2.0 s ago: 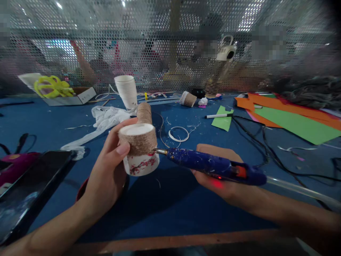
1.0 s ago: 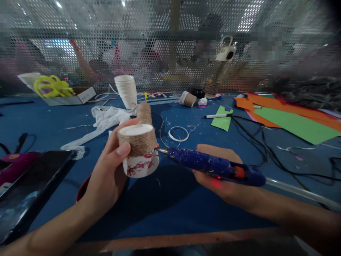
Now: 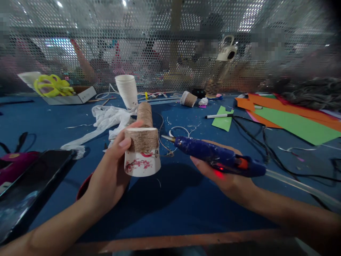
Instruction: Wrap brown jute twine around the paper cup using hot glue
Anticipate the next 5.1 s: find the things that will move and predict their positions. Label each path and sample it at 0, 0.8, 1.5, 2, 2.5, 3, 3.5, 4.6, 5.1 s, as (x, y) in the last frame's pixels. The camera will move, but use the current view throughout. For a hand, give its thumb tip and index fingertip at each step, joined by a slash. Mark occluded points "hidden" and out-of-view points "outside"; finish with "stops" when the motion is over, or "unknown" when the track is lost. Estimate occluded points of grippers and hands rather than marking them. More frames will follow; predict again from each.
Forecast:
twine-wrapped paper cup with red print: (142, 151) (155, 160) (158, 163) (159, 165) (160, 165) (159, 164) (157, 160) (150, 160) (144, 150)
blue hot glue gun: (218, 158) (207, 153) (205, 146) (202, 144) (201, 143) (197, 145) (202, 142) (221, 136) (212, 161)
left hand: (134, 133)/(142, 122) (157, 149)/(155, 134) (161, 152)/(159, 137) (157, 155)/(158, 137) (158, 156)/(160, 137) (161, 150)/(162, 138) (157, 144)/(156, 133) (150, 139)/(158, 136) (140, 132)/(154, 132)
right hand: (192, 157)/(201, 167) (178, 171)/(193, 167) (180, 162)/(194, 164) (180, 162)/(191, 162) (180, 162)/(188, 162) (179, 162)/(184, 160) (180, 160)/(187, 157) (200, 139)/(197, 152) (184, 170)/(202, 177)

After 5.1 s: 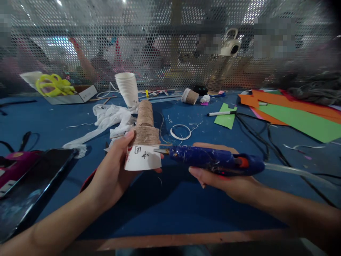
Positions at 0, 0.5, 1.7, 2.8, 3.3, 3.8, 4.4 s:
twine-wrapped paper cup with red print: (144, 149) (144, 149) (143, 152) (142, 152) (143, 153) (141, 148) (157, 160)
blue hot glue gun: (214, 160) (213, 159) (213, 165) (211, 165) (211, 165) (220, 167) (208, 146)
left hand: (140, 130)/(155, 131) (139, 131)/(152, 132) (137, 133)/(145, 125) (138, 133)/(144, 124) (138, 134)/(148, 127) (135, 129)/(147, 129) (156, 141)/(160, 136)
right hand: (185, 169)/(204, 176) (189, 166)/(204, 174) (194, 171)/(208, 177) (193, 169)/(207, 176) (194, 171)/(207, 178) (194, 168)/(208, 177) (180, 165)/(196, 159)

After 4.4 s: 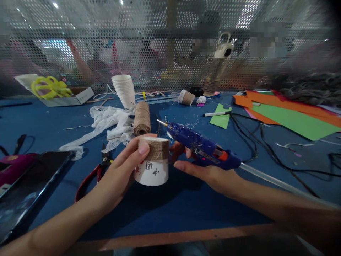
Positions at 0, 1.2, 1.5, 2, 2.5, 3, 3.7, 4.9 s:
blue hot glue gun: (201, 146) (207, 144) (205, 144) (203, 143) (201, 144) (201, 147) (201, 148) (201, 153)
left hand: (151, 142)/(156, 137) (152, 144)/(155, 138) (150, 145)/(155, 138) (152, 143)/(157, 138) (155, 146)/(159, 139) (157, 144)/(162, 140) stops
right hand: (174, 165)/(190, 159) (177, 160)/(192, 160) (176, 159)/(192, 159) (174, 159)/(189, 159) (175, 163)/(188, 160) (175, 162)/(189, 162) (175, 164)/(190, 160) (177, 167)/(185, 163)

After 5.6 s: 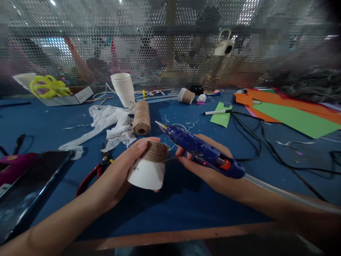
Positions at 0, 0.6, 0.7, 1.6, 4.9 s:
twine-wrapped paper cup with red print: (149, 165) (153, 172) (153, 169) (154, 172) (139, 152)
blue hot glue gun: (202, 151) (213, 146) (210, 147) (209, 139) (209, 166)
left hand: (151, 142)/(161, 140) (157, 146)/(167, 147) (157, 145)/(166, 145) (159, 146)/(166, 147) (133, 138)/(135, 128)
right hand: (181, 159)/(185, 157) (180, 157)/(192, 161) (179, 160)/(191, 165) (178, 153)/(190, 154) (194, 167)/(209, 170)

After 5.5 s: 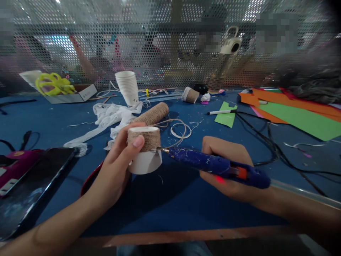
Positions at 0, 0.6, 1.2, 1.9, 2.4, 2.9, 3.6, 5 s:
twine-wrapped paper cup with red print: (145, 150) (146, 150) (146, 150) (149, 150) (144, 150) (140, 143) (157, 159) (161, 162)
blue hot glue gun: (215, 165) (214, 163) (214, 163) (213, 168) (212, 165) (212, 164) (215, 157) (210, 147)
left hand: (143, 134)/(144, 126) (140, 131)/(149, 126) (139, 132)/(150, 128) (148, 134)/(151, 127) (140, 131)/(150, 127) (133, 125)/(143, 119) (158, 140)/(161, 138) (160, 144)/(163, 137)
right hand: (200, 165)/(216, 169) (201, 165)/(216, 168) (202, 166)/(218, 169) (198, 167)/(215, 171) (199, 166)/(216, 170) (200, 165)/(216, 169) (187, 161)/(196, 156) (184, 157)/(190, 153)

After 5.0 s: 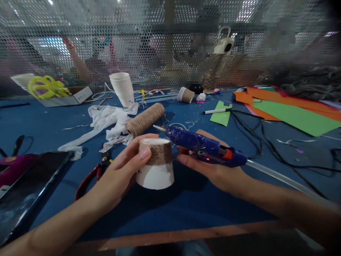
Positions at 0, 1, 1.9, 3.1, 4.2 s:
twine-wrapped paper cup with red print: (155, 164) (158, 165) (156, 161) (155, 162) (148, 153)
blue hot glue gun: (202, 146) (201, 147) (200, 146) (199, 145) (226, 138)
left hand: (153, 145)/(157, 138) (151, 148)/(160, 139) (151, 139)/(161, 138) (158, 146)/(159, 136) (147, 137)/(158, 143)
right hand: (178, 157)/(184, 153) (177, 156)/(185, 153) (177, 154)/(182, 151) (176, 154)/(181, 153) (193, 144)/(197, 148)

